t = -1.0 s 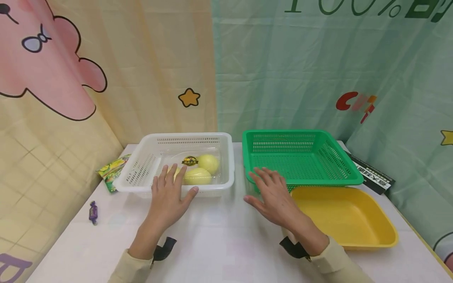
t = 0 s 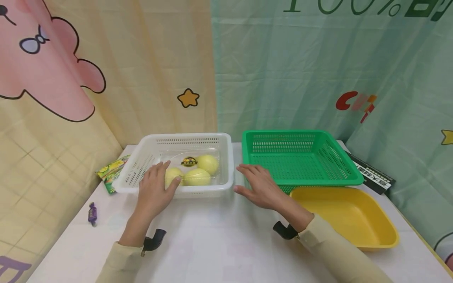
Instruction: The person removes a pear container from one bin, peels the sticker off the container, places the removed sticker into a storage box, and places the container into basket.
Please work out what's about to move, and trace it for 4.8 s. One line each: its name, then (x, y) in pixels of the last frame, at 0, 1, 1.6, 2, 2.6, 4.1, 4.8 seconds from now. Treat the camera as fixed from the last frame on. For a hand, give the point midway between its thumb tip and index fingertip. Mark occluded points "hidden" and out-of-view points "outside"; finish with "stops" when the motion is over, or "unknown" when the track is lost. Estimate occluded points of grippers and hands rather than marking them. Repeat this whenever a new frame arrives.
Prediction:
left hand: (171, 170) (159, 164) (157, 163) (158, 163) (160, 164) (163, 165) (163, 161)

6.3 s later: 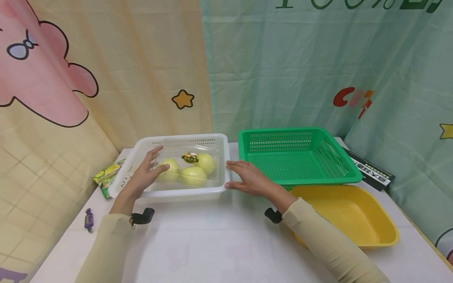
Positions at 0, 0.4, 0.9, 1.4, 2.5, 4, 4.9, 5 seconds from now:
clear plastic box of pears: (187, 165) (187, 164) (186, 164) (186, 163) (182, 159) (172, 153) (174, 168) (176, 172)
black and gold sticker: (190, 157) (190, 157) (190, 157) (191, 156) (183, 153) (169, 144) (170, 160) (172, 163)
left hand: (162, 156) (162, 156) (162, 156) (162, 155) (150, 153) (129, 149) (124, 167) (126, 171)

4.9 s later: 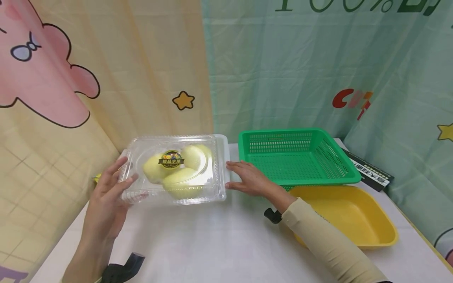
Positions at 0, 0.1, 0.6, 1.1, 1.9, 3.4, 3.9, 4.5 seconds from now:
clear plastic box of pears: (176, 168) (177, 172) (183, 191) (189, 210) (199, 232) (219, 238) (222, 238) (223, 238)
black and gold sticker: (171, 160) (173, 163) (180, 180) (185, 200) (195, 223) (215, 227) (218, 227) (220, 227)
left hand: (126, 167) (128, 171) (132, 189) (135, 208) (149, 229) (177, 235) (181, 235) (183, 236)

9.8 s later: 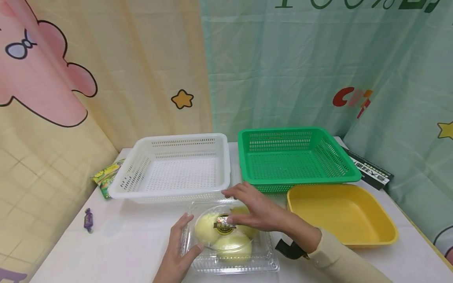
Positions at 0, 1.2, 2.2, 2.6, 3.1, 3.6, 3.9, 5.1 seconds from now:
right hand: (223, 208) (220, 217) (220, 221) (221, 223) (222, 226) (222, 226) (222, 227) (224, 230)

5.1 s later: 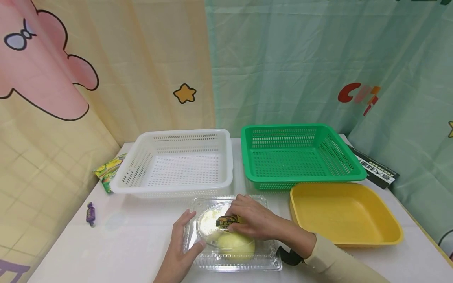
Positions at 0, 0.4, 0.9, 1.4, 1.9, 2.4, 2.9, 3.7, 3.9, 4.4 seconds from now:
black and gold sticker: (227, 222) (228, 222) (229, 220) (233, 214) (240, 209) (248, 206) (257, 201) (269, 198) (272, 198) (277, 197)
right hand: (226, 228) (229, 228) (229, 225) (233, 220) (240, 214) (248, 209) (256, 205) (268, 204) (272, 203) (277, 203)

